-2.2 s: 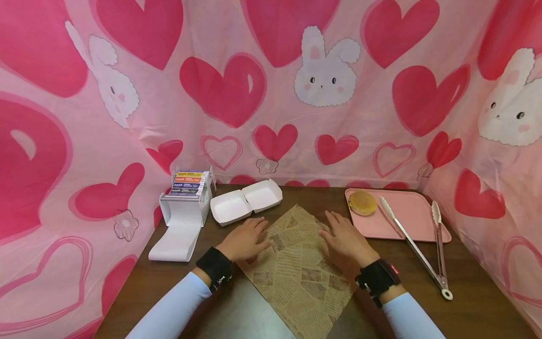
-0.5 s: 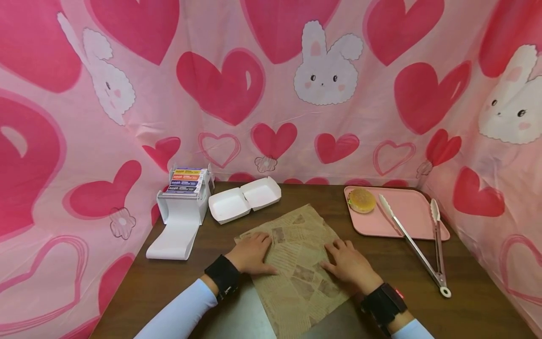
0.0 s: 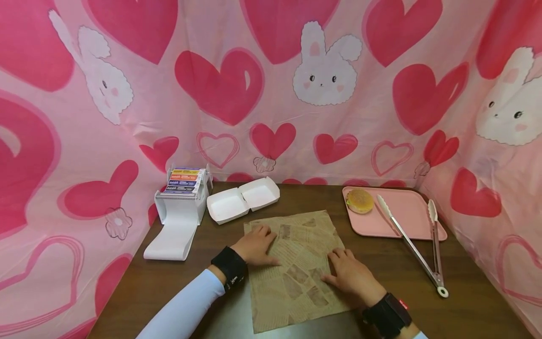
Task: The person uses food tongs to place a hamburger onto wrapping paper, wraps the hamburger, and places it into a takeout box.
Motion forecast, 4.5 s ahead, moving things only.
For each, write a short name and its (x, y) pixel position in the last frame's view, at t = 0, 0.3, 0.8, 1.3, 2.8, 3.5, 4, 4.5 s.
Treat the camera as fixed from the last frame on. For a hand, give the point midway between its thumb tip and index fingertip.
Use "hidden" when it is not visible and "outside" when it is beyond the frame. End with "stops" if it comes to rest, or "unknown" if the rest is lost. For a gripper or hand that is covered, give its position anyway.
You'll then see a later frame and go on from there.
metal tongs with white tips: (423, 245) (423, 245) (423, 245) (423, 245) (421, 242) (413, 232) (395, 229) (391, 231)
right hand: (323, 270) (321, 275) (322, 278) (328, 268) (428, 263) (422, 248) (403, 243) (402, 244)

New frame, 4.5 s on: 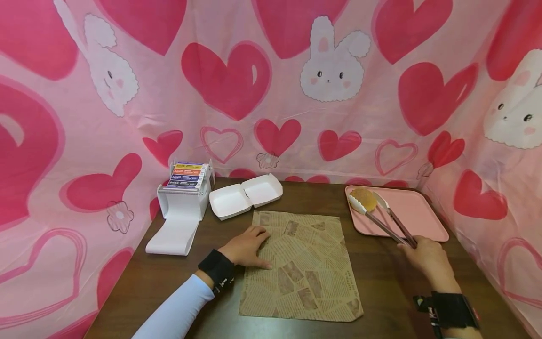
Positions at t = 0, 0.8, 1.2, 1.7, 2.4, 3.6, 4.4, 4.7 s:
metal tongs with white tips: (395, 231) (395, 232) (395, 232) (395, 232) (370, 244) (348, 271) (355, 267) (375, 248)
hamburger: (363, 200) (363, 200) (364, 199) (359, 196) (326, 209) (296, 249) stops
right hand: (405, 244) (406, 248) (406, 248) (405, 246) (386, 260) (370, 287) (373, 282) (392, 267)

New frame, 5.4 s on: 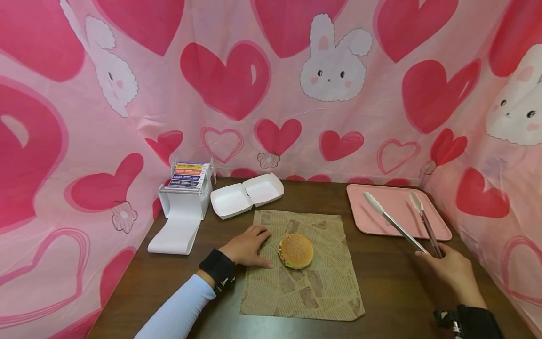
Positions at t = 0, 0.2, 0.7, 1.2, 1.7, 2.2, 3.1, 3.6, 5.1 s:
metal tongs with white tips: (415, 233) (424, 232) (432, 234) (433, 236) (433, 237) (436, 242) stops
left hand: (269, 251) (269, 251) (269, 251) (269, 251) (269, 251) (270, 250) (270, 259) (269, 277) (279, 234)
right hand: (426, 250) (433, 250) (443, 253) (442, 257) (434, 242) (360, 229) (318, 237) (319, 238) (333, 257)

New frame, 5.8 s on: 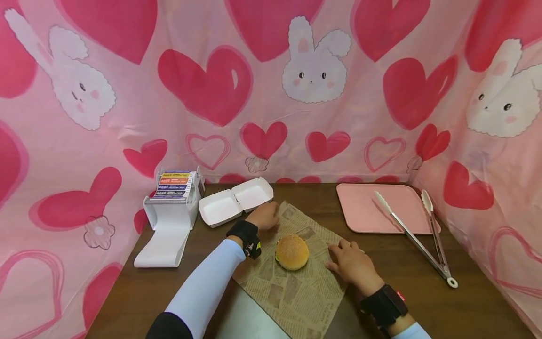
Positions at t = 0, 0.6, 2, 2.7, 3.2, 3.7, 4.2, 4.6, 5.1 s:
left hand: (275, 214) (280, 213) (288, 268) (296, 260) stops
right hand: (326, 260) (326, 259) (327, 259) (327, 258) (327, 258) (305, 312) outside outside (307, 309)

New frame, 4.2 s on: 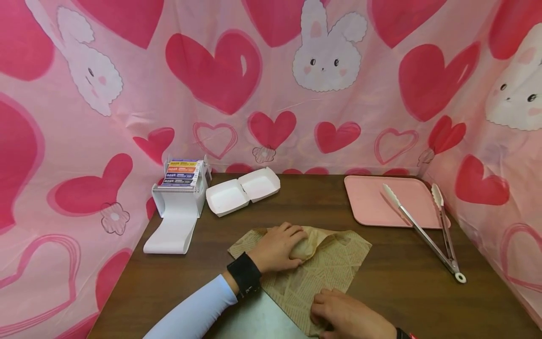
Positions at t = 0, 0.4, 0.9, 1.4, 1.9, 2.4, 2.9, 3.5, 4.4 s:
brown newsprint wrapping paper: (305, 266) (305, 265) (306, 263) (302, 254) (299, 246) (300, 249) (305, 248) stops
left hand: (303, 251) (303, 251) (303, 252) (300, 245) (297, 245) (291, 228) (299, 250) stops
right hand: (316, 337) (315, 334) (313, 301) (309, 252) (305, 221) (303, 220) (301, 227) (304, 245) (309, 245)

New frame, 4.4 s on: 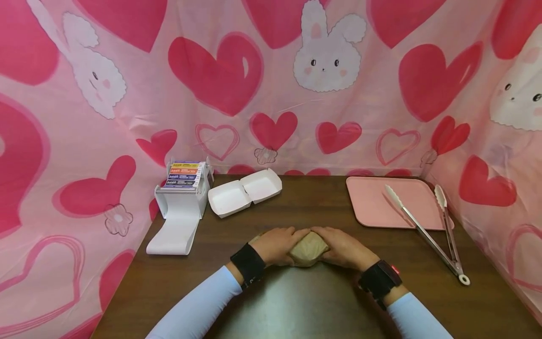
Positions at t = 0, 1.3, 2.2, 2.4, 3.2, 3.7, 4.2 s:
brown newsprint wrapping paper: (307, 249) (316, 250) (302, 246) (298, 250) (293, 264) (298, 263) (299, 260)
left hand: (298, 251) (299, 253) (298, 252) (298, 251) (281, 254) (277, 301) (280, 299)
right hand: (311, 246) (359, 235) (298, 247) (296, 248) (300, 253) stops

